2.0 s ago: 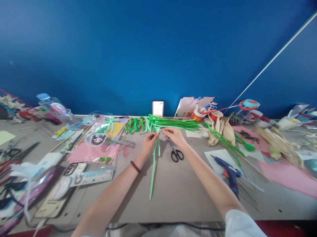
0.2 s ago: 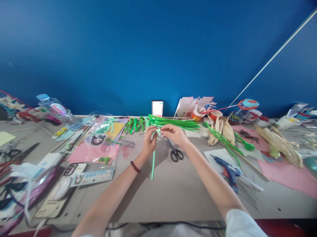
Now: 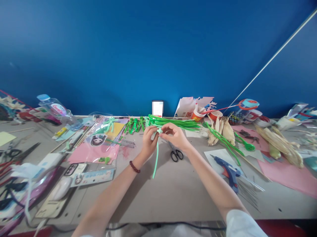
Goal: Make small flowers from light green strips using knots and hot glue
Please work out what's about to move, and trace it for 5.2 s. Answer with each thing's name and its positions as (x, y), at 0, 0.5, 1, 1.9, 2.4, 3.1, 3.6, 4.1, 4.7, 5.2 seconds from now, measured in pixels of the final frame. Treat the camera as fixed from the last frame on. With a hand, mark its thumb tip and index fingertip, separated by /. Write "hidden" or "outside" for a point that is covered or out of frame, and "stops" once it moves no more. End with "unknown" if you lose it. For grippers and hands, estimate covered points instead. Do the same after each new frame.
right hand: (160, 136)/(161, 130) (161, 134)/(162, 134) (162, 135)/(164, 136) (163, 133)/(164, 133) (165, 130)/(164, 130) (165, 130)/(163, 132) (166, 129)/(163, 131) (165, 130)/(165, 129) (165, 130)/(163, 130) (165, 130)/(163, 131)

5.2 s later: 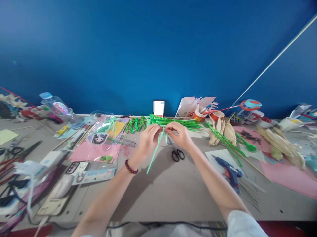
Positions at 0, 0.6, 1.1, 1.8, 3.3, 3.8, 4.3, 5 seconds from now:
right hand: (166, 129)/(165, 131) (168, 129)/(165, 129) (167, 129)/(165, 130) (168, 128)/(166, 128) (166, 129)/(165, 129) (168, 129)/(164, 129) (170, 127)/(167, 124) (169, 130)/(166, 131)

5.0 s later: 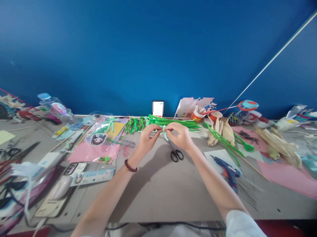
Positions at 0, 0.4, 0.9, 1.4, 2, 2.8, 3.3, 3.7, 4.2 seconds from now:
light green knotted strip flower: (163, 130) (163, 131) (160, 133) (164, 132) (161, 133) (160, 135) (146, 123) (147, 125) (151, 127)
left hand: (161, 131)/(162, 131) (161, 130)/(161, 131) (162, 130)/(161, 130) (165, 133)/(164, 135) (163, 132)/(162, 135) (161, 135)/(161, 137) (146, 121)/(147, 123) (148, 123)/(147, 126) (153, 127)/(151, 131)
right hand: (168, 130)/(165, 131) (167, 130)/(164, 131) (164, 131)/(164, 132) (167, 128)/(168, 131) (165, 131)/(164, 132) (164, 132)/(163, 135) (158, 139)/(158, 143) (161, 145)/(161, 148) (175, 133)/(173, 136)

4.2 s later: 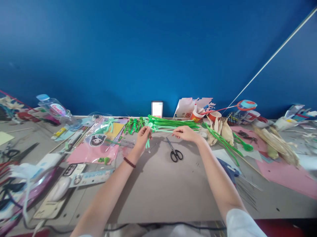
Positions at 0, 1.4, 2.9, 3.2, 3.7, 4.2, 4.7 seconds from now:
light green knotted strip flower: (150, 127) (157, 133) (162, 130) (162, 131) stops
left hand: (152, 127)/(151, 131) (160, 132)/(158, 133) (163, 133)/(161, 134) (162, 134)/(161, 134) (161, 136)/(162, 136) (162, 132)/(161, 132) (162, 134)/(162, 134)
right hand: (174, 134)/(172, 137) (164, 134)/(163, 138) (165, 130)/(166, 131) (167, 127)/(168, 131) (167, 133)/(167, 135) (167, 126)/(167, 130) (167, 131)/(162, 130)

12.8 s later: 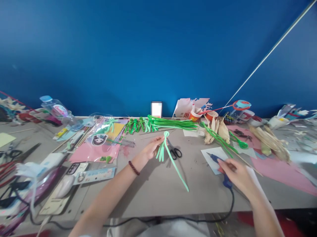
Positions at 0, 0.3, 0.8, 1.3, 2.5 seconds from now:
light green knotted strip flower: (166, 137) (164, 142) stops
left hand: (166, 139)/(166, 141) (164, 144)/(164, 145) stops
right hand: (218, 161)/(223, 170) (224, 174)/(233, 188) (223, 172)/(225, 178) (224, 170)/(223, 172) (217, 162)/(221, 165)

